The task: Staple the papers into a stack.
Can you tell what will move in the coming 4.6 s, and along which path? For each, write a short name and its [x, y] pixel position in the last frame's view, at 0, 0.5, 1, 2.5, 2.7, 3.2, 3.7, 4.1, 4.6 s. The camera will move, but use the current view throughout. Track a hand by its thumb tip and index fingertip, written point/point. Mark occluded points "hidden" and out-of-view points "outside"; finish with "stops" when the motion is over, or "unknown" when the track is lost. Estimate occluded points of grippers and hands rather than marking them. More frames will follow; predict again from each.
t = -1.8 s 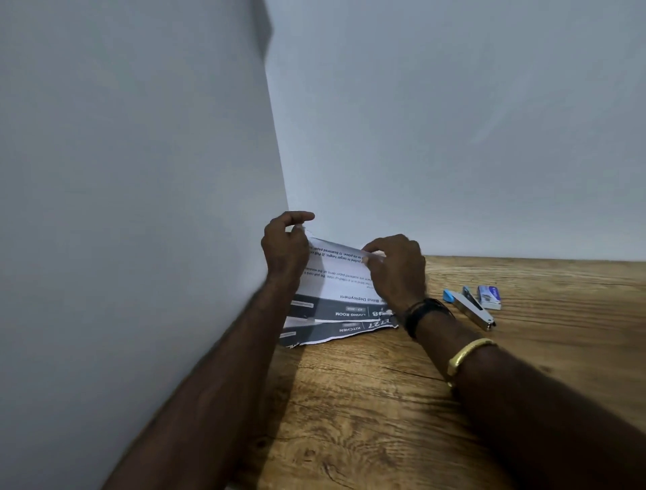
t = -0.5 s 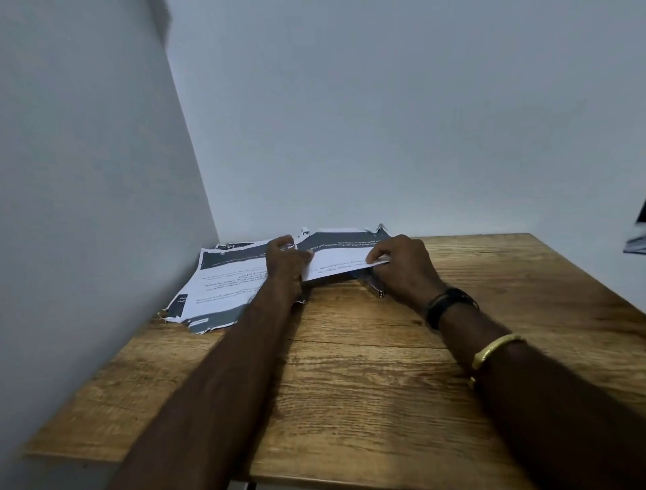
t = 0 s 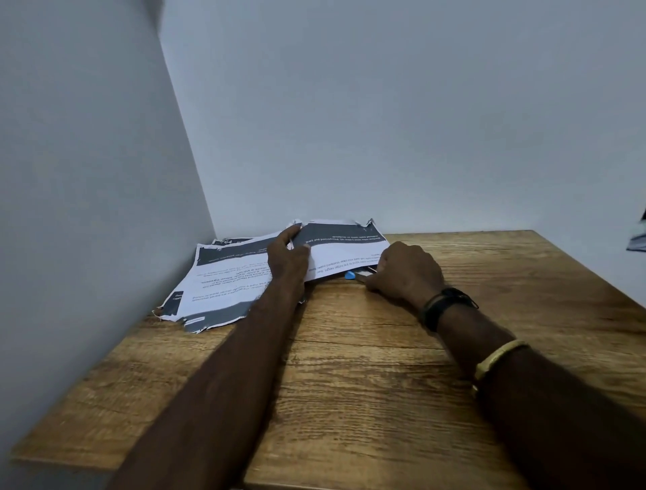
printed sheet with Living Room header: [338, 249] [339, 251] [366, 273] [376, 283] [376, 280] [331, 228] [338, 219] [356, 237] [375, 223]
metal stapler with blue tips: [361, 274] [379, 234] [359, 213] [363, 213] [363, 210] [355, 271] [358, 281] stops
left hand: [307, 250]/[300, 228] [312, 249]/[306, 230] [327, 243]/[325, 227] [339, 247]/[345, 245] [332, 250]/[343, 239] [307, 245]/[296, 218] [308, 244]/[294, 218] [324, 248]/[315, 220] [348, 235]/[337, 209]
right hand: [359, 278]/[382, 273] [376, 225]/[379, 231] [353, 223]/[353, 213] [357, 223]/[357, 213] [356, 216]/[361, 207] [348, 276]/[362, 271] [363, 261]/[372, 265] [405, 231]/[417, 223] [412, 242]/[424, 238]

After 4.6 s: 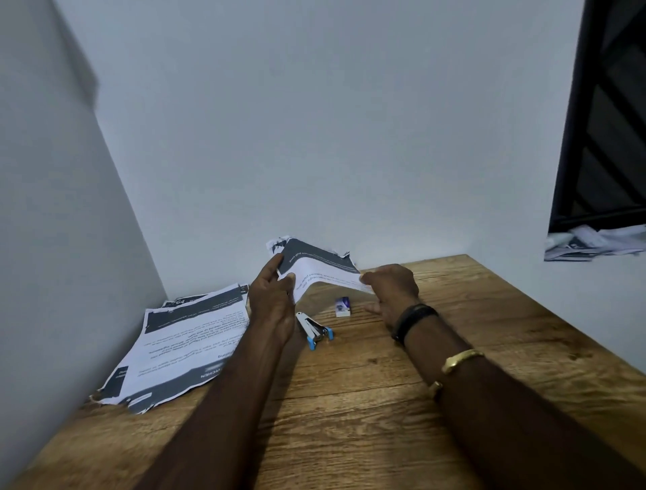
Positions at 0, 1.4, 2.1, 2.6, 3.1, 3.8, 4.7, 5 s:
printed sheet with Living Room header: [321, 269] [387, 277] stops
printed sheet 2727 Kitchen: [185, 343] [185, 343] [185, 343] [203, 338] [203, 332] [208, 314] [238, 282] [242, 279]
left hand: [296, 284]/[284, 259] [366, 288]/[349, 283] [234, 291]/[236, 301] [181, 336]/[181, 324] [161, 330]/[163, 315] [160, 321]/[161, 310] [190, 279]/[167, 271] [208, 317]/[210, 307]
right hand: [358, 282]/[368, 277] [421, 279]/[422, 271] [270, 294]/[265, 291] [236, 318]/[250, 308] [238, 302]/[242, 283] [255, 290]/[251, 278] [294, 239]/[289, 238] [299, 237]/[295, 237]

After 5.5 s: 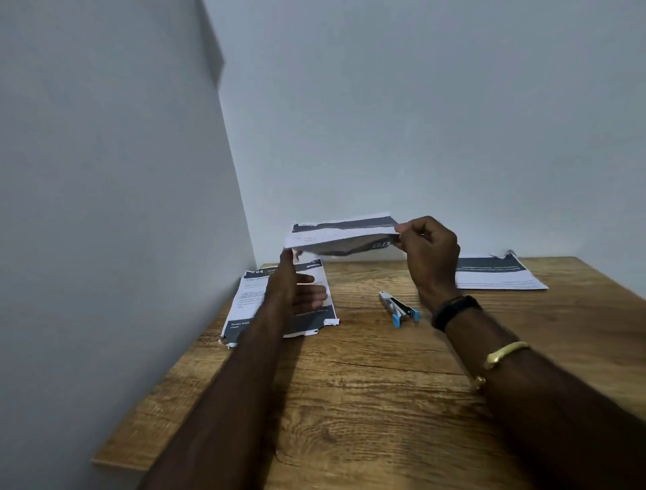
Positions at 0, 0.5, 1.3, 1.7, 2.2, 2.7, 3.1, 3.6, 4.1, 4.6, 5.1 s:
printed sheet 2727 Kitchen: [343, 234] [364, 274] [365, 271] [358, 259] [387, 290] [406, 309] [410, 313] [409, 304] [411, 308] [407, 302] [411, 311]
metal stapler with blue tips: [398, 308] [398, 308] [414, 287] [427, 255] [422, 239] [396, 247] [400, 244] [403, 237] [410, 240] [410, 237] [409, 242]
left hand: [292, 250]/[316, 279] [332, 273]/[323, 270] [327, 267]/[325, 268] [316, 267]/[313, 271] [342, 271]/[344, 268] [377, 263]/[373, 280] [382, 265]/[376, 283] [372, 269]/[370, 266] [377, 272]/[376, 268] [377, 270]/[376, 267] [377, 263]/[378, 274]
right hand: [403, 229]/[398, 235] [415, 283]/[409, 290] [410, 281]/[408, 292] [427, 247]/[419, 257] [412, 249]/[413, 242] [391, 264]/[392, 241] [390, 257]/[393, 247] [393, 249]/[399, 236] [398, 252]/[402, 241] [398, 245]/[404, 240] [400, 253]/[400, 237]

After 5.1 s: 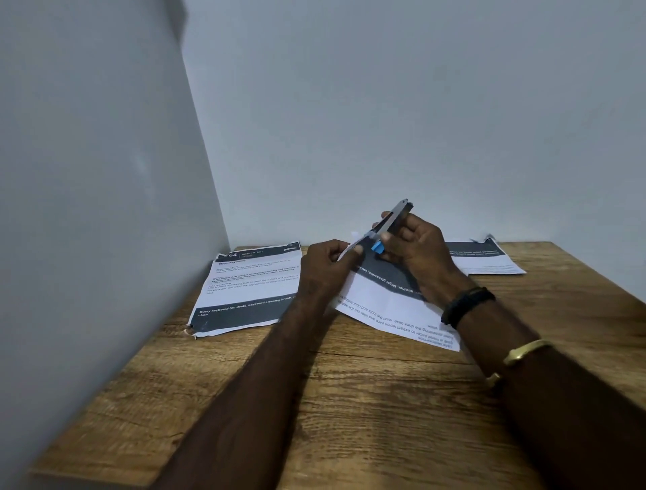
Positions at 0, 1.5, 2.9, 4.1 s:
printed sheet 2727 Kitchen: [392, 298] [347, 230] [473, 247] [460, 252]
metal stapler with blue tips: [391, 225] [381, 299] stops
left hand: [357, 247]/[358, 258] [281, 230]/[294, 246] [423, 260]/[417, 257] [298, 257]/[297, 267]
right hand: [381, 237]/[382, 219] [407, 226]/[401, 233] [496, 264]/[504, 260] [342, 258]/[334, 264]

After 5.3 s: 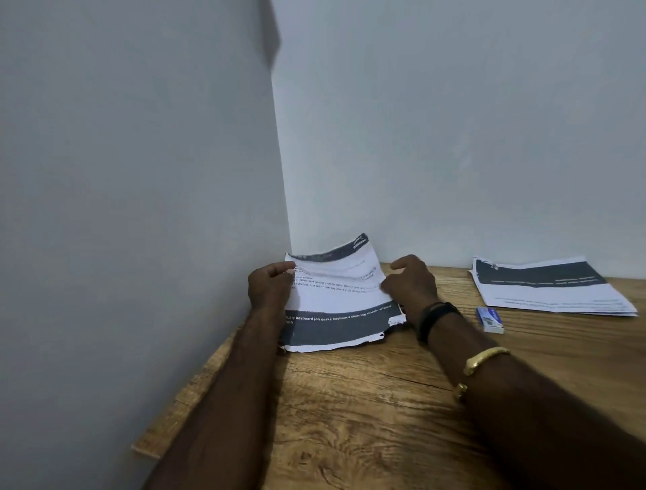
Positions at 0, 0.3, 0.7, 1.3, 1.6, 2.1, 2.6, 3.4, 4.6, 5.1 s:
printed sheet 2764 Clean Keyboard: [335, 295] [366, 278] [411, 272] [458, 244] [453, 239] [440, 275] [427, 283] [460, 320] [480, 343] [484, 343]
metal stapler with blue tips: [454, 327] [454, 327] [454, 327] [454, 327] [454, 327] [454, 327] [448, 327] [476, 256] [481, 254] [485, 255]
left hand: [294, 277]/[297, 269] [319, 268]/[318, 263] [360, 269]/[356, 257] [399, 231]/[400, 225] [398, 234]/[398, 233] [404, 284]/[393, 262] [398, 290]/[393, 263] [417, 282]/[423, 269] [441, 281]/[451, 279] [443, 283]/[451, 279]
right hand: [387, 283]/[390, 268] [422, 274]/[418, 246] [466, 276]/[466, 250] [531, 235]/[532, 232] [522, 251]/[518, 253] [508, 290]/[494, 295] [449, 332]/[465, 333] [473, 269]/[469, 268] [470, 271]/[472, 256] [470, 270]/[474, 258]

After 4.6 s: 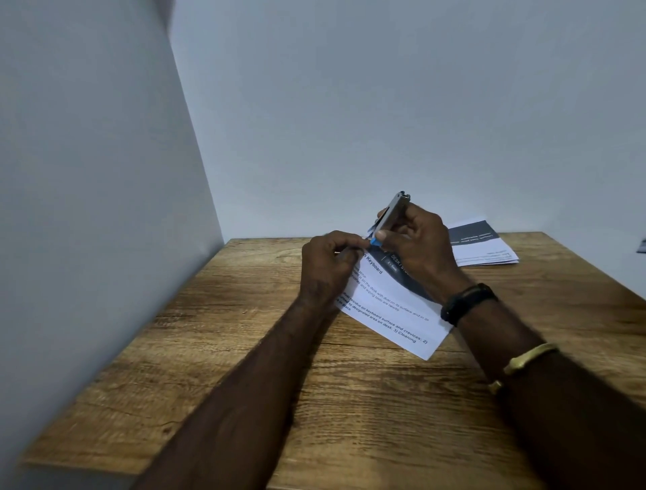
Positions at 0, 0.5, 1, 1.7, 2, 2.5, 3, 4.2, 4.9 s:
printed sheet 2764 Clean Keyboard: [392, 301] [394, 300] [386, 284] [323, 232] [334, 230] [405, 209] [452, 234] [460, 242] [460, 242]
metal stapler with blue tips: [390, 218] [393, 219] [402, 203] [369, 295] [374, 294] stops
left hand: [356, 248]/[365, 244] [359, 250]/[365, 245] [342, 245]/[347, 233] [317, 237]/[289, 217] [325, 233]/[300, 217] [368, 234]/[347, 225] [406, 248]/[397, 233] [382, 276]/[356, 271] [373, 262]/[363, 256]
right hand: [379, 235]/[381, 221] [380, 235]/[383, 223] [384, 215]/[395, 202] [362, 296]/[378, 289] [368, 265]/[389, 255] [436, 221]/[433, 218] [484, 246]/[484, 244] [391, 274]/[392, 265] [387, 270]/[390, 254]

